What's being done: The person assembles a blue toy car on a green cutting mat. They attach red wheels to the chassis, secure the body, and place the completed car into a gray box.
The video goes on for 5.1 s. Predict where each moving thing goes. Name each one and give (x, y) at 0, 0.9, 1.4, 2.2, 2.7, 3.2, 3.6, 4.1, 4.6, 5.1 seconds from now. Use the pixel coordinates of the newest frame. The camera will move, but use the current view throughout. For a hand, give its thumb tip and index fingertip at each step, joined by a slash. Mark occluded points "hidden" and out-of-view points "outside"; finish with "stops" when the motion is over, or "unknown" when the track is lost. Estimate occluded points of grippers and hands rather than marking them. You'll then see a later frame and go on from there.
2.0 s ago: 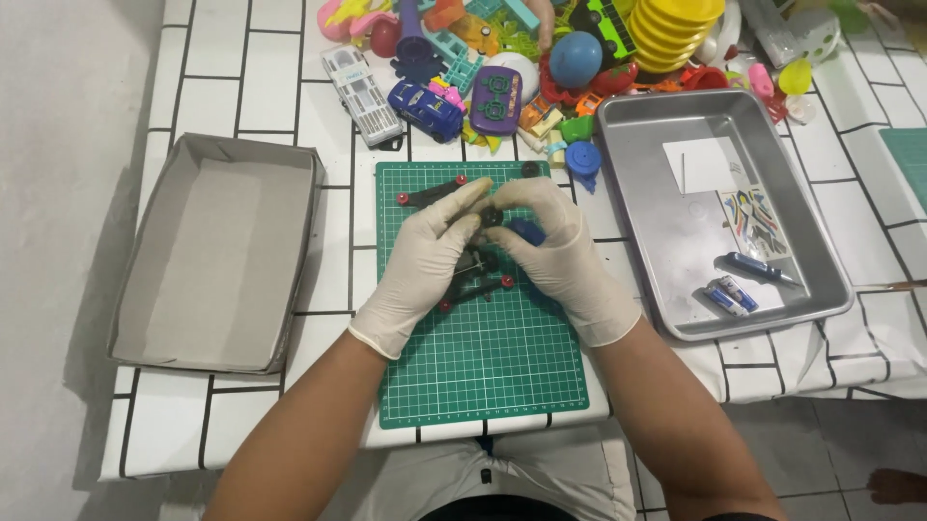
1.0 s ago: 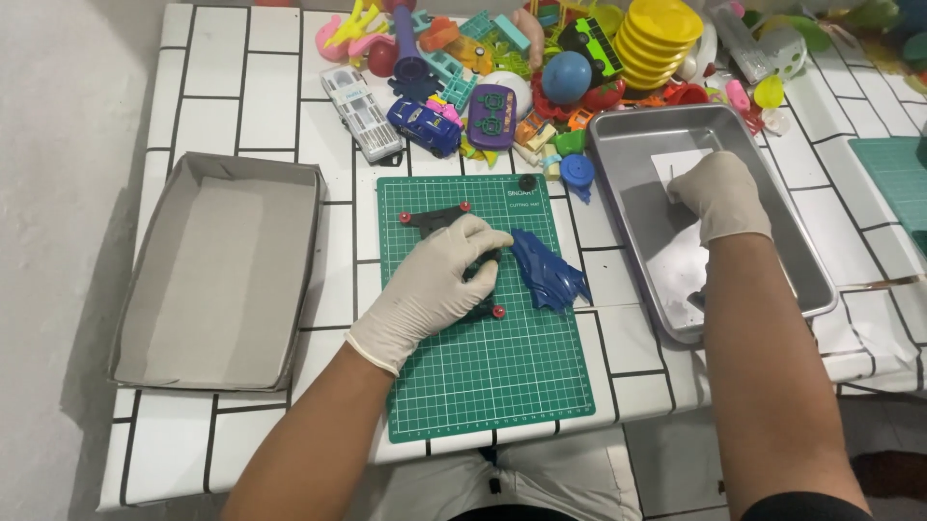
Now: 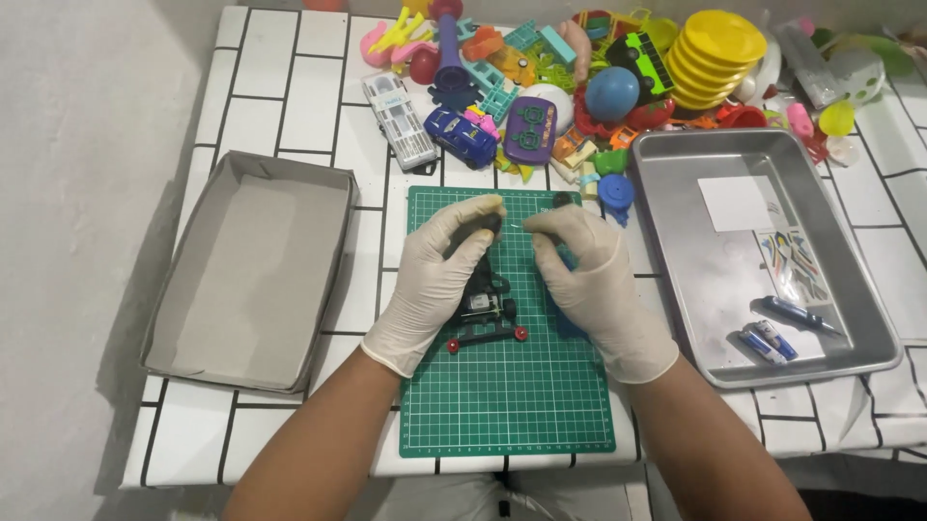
black toy car chassis with red rollers: (481, 285) (481, 285) (481, 285) (481, 285) (481, 285) (477, 281) (479, 281) (483, 254) (480, 244) (492, 246)
thin metal axle rod: (519, 226) (518, 229) (519, 233) (521, 248) (526, 247) (532, 246) (520, 235) (525, 227) (536, 213) (530, 221)
small black toy wheel: (490, 223) (496, 227) (498, 229) (503, 245) (502, 236) (551, 215) (549, 226) (552, 227) (569, 216) (557, 220)
left hand: (496, 231)/(498, 194) (504, 235)/(505, 203) (506, 237)/(505, 209) (518, 256)/(514, 228) (504, 239)/(506, 218) (462, 228)/(444, 248) (466, 254)/(453, 269) (463, 230)/(461, 234) (465, 214)/(462, 204) (478, 216)/(474, 197)
right hand: (538, 233)/(524, 221) (538, 237)/(523, 231) (535, 239)/(522, 231) (531, 248)/(519, 240) (523, 249)/(513, 219) (551, 226)/(552, 208) (537, 236)/(540, 211) (529, 230)/(543, 207) (550, 216)/(562, 194) (534, 223)/(549, 196)

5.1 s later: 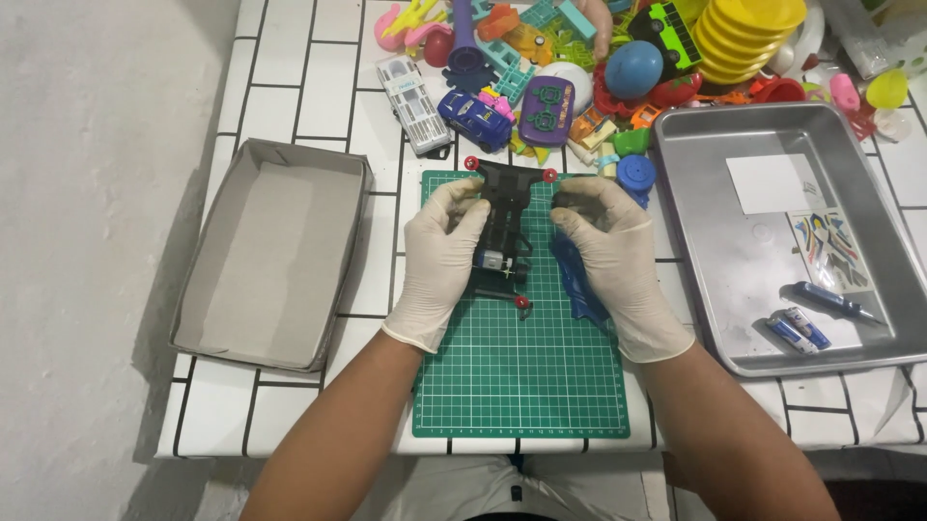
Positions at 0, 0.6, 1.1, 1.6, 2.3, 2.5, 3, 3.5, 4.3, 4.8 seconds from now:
black toy car chassis with red rollers: (503, 232) (505, 233) (513, 237) (516, 237) (526, 243) (539, 249) (664, 185) (635, 206) (545, 242) (538, 241)
small black toy wheel: (568, 204) (566, 201) (562, 203) (561, 203) (558, 199) (566, 201) (718, 157) (686, 164) (577, 202) (573, 203)
small black toy wheel: hidden hidden hidden hidden hidden hidden (587, 191) (557, 199) (494, 216) (493, 217)
left hand: (487, 201)/(483, 181) (490, 206)/(486, 184) (502, 212)/(496, 189) (505, 214)/(499, 192) (518, 224)/(506, 204) (528, 225)/(520, 207) (583, 213)/(586, 174) (559, 200)/(566, 189) (517, 228)/(500, 196) (515, 234)/(495, 199)
right hand: (544, 207)/(560, 179) (550, 207)/(565, 184) (545, 210)/(560, 187) (553, 208)/(563, 196) (532, 224)/(556, 195) (542, 218)/(566, 198) (690, 156)/(718, 155) (655, 168)/(681, 162) (556, 218)/(581, 201) (551, 216)/(573, 204)

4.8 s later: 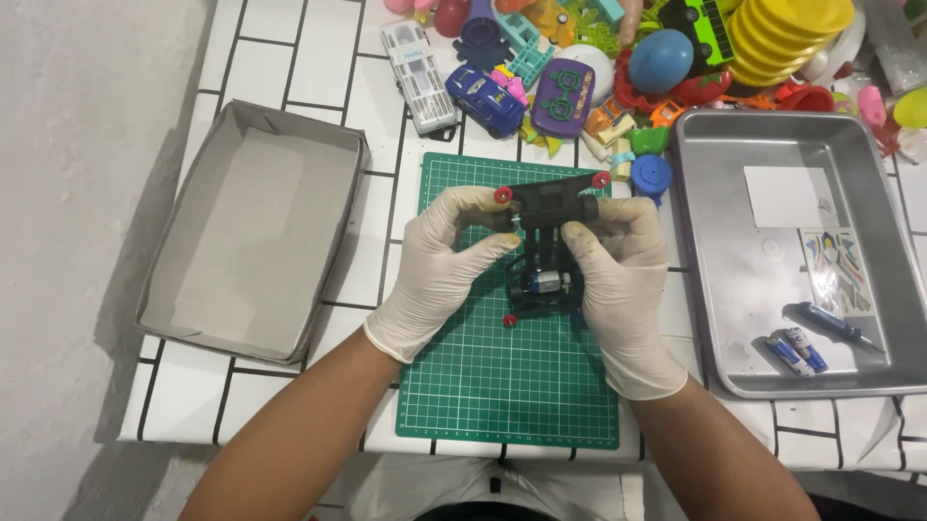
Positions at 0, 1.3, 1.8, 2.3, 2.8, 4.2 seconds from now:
black toy car chassis with red rollers: (546, 246) (537, 249) (553, 240) (549, 238) (550, 240) (501, 247)
small black toy wheel: (588, 208) (575, 212) (598, 201) (598, 204) (599, 204) (530, 209)
small black toy wheel: (504, 221) (501, 220) (523, 203) (522, 197) (523, 198) hidden
left hand: (524, 238)/(505, 198) (524, 237)/(504, 206) (550, 249)/(547, 225) (534, 245)/(535, 228) (534, 246)/(535, 230) (485, 233)/(489, 227)
right hand: (563, 220)/(588, 209) (557, 224)/(578, 213) (567, 213)/(597, 195) (566, 217)/(644, 184) (565, 213)/(639, 177) (596, 355)/(583, 269)

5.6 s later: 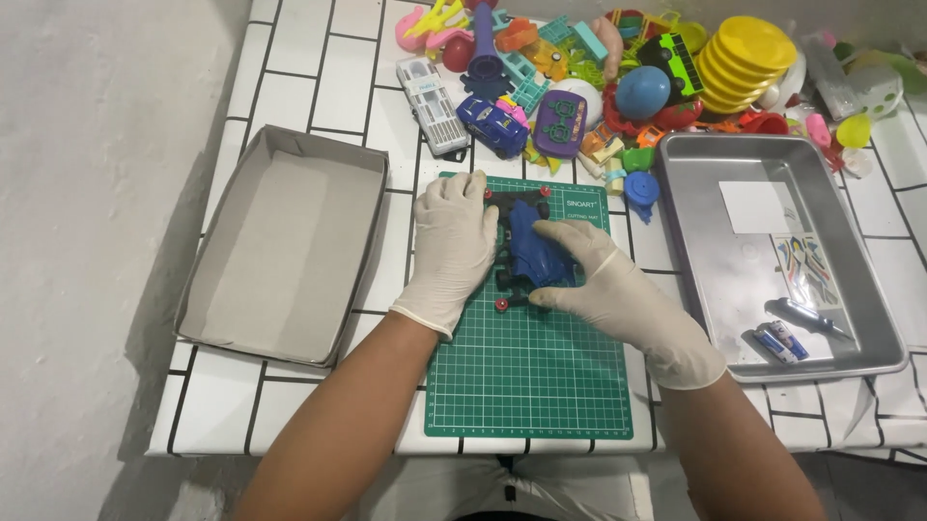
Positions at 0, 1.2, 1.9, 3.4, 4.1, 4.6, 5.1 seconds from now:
black toy car chassis with red rollers: (517, 249) (525, 251) (523, 250) (526, 256) (526, 234) (514, 225) (505, 227)
blue toy car body shell: (536, 249) (528, 243) (527, 242) (525, 249) (529, 224) (515, 219) (506, 221)
small black toy wheel: (543, 210) (543, 212) (543, 211) (546, 220) (554, 189) (536, 180) (525, 183)
small black toy wheel: hidden hidden hidden hidden (492, 194) (476, 194) (470, 193)
left hand: (490, 207)/(482, 177) (519, 230)/(503, 189) (519, 227)/(508, 188) (521, 234)/(507, 187) (532, 226)/(537, 211) (543, 225)/(537, 209) (516, 218)/(526, 199)
right hand: (530, 301)/(536, 225) (525, 296)/(531, 220) (541, 287)/(539, 234) (526, 278)/(552, 251) (526, 266)/(541, 230) (514, 282)/(540, 209) (530, 279)/(527, 220)

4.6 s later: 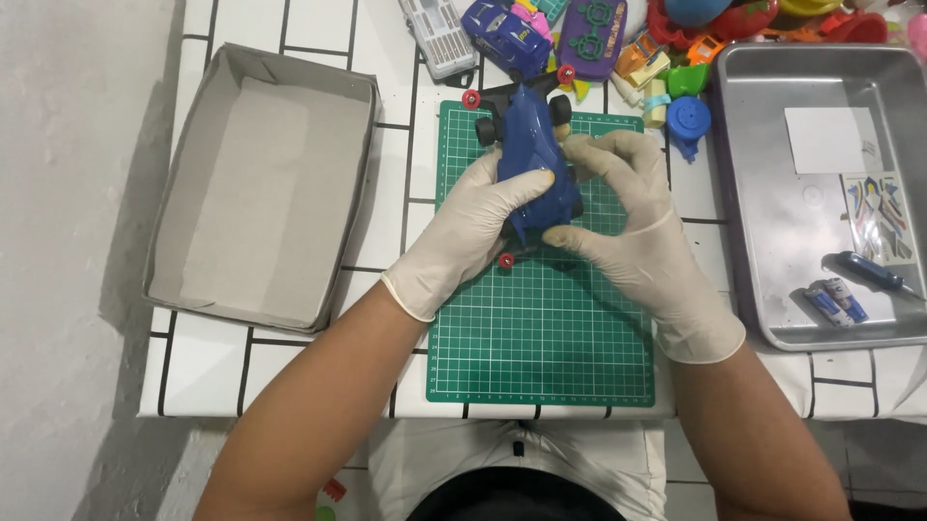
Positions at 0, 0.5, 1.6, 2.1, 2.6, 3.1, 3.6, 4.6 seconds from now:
black toy car chassis with red rollers: (532, 169) (521, 171) (522, 176) (522, 175) (513, 168) (501, 162) stops
blue toy car body shell: (533, 162) (522, 164) (522, 169) (522, 169) (514, 161) (501, 156) stops
small black toy wheel: (561, 110) (547, 114) (550, 120) (548, 121) (535, 113) (515, 107) (509, 108) (509, 114)
small black toy wheel: (485, 130) (478, 129) (479, 133) (479, 134) (467, 129) (450, 129) (446, 131) (449, 139)
small black body lock clip: (563, 265) (563, 265) (563, 265) (563, 265) (563, 265) (558, 265) (533, 243) (535, 228)
left hand: (567, 169)/(561, 148) (534, 160)/(547, 134) (538, 167)/(550, 138) (537, 169)/(551, 140) (529, 160)/(546, 132) (524, 148)/(525, 121) (519, 145)/(523, 121) (518, 143)/(518, 127)
right hand: (530, 239)/(565, 147) (549, 236)/(548, 163) (550, 234)/(547, 188) (554, 235)/(545, 187) (626, 220)/(615, 193) (566, 279)/(557, 260) (535, 247)/(539, 249) (526, 224)/(533, 224)

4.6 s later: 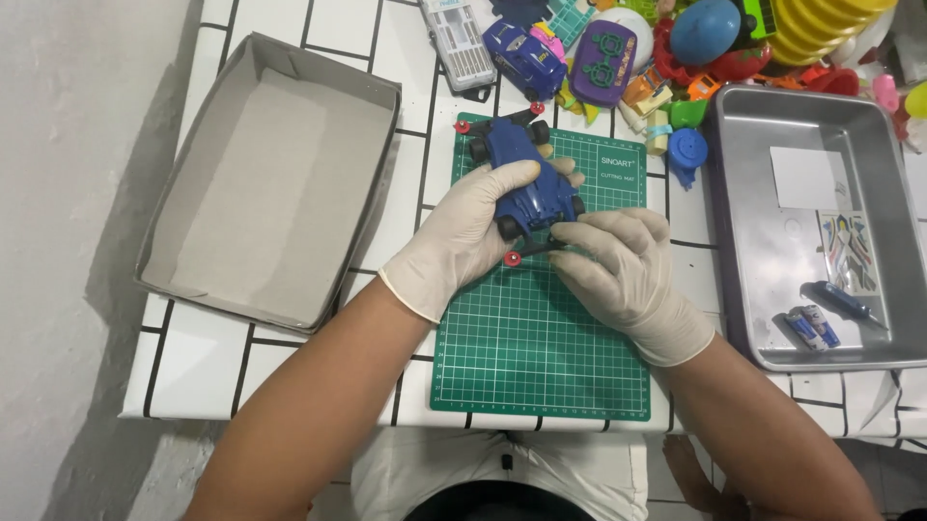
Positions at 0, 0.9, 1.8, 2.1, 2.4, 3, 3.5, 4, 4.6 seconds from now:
black toy car chassis with red rollers: (524, 182) (531, 192) (536, 192) (539, 191) (540, 190) (546, 196) (592, 249) (591, 301) (586, 315)
blue toy car body shell: (527, 177) (533, 184) (539, 186) (541, 185) (542, 184) (549, 191) (593, 245) (592, 295) (584, 304)
small black toy wheel: (540, 132) (542, 142) (544, 142) (551, 140) (554, 139) (574, 138) (638, 199) (636, 262) (622, 282)
small black toy wheel: (479, 151) (481, 163) (485, 163) (489, 161) (490, 158) (503, 153) (560, 192) (570, 249) hidden
left hand: (550, 160)/(546, 144) (552, 159)/(549, 155) (547, 165)/(553, 156) (554, 164)/(559, 152) (555, 168)/(562, 151) (566, 180)/(576, 153) (623, 256)/(611, 220) (621, 316)/(579, 266) (596, 337)/(560, 273)
right hand: (545, 239)/(554, 239) (566, 222)/(565, 229) (567, 219)/(566, 220) (561, 226)/(562, 227) (558, 228)/(557, 227) (557, 268)/(601, 223) (580, 332)/(639, 257) (575, 371)/(627, 303) (562, 371)/(607, 307)

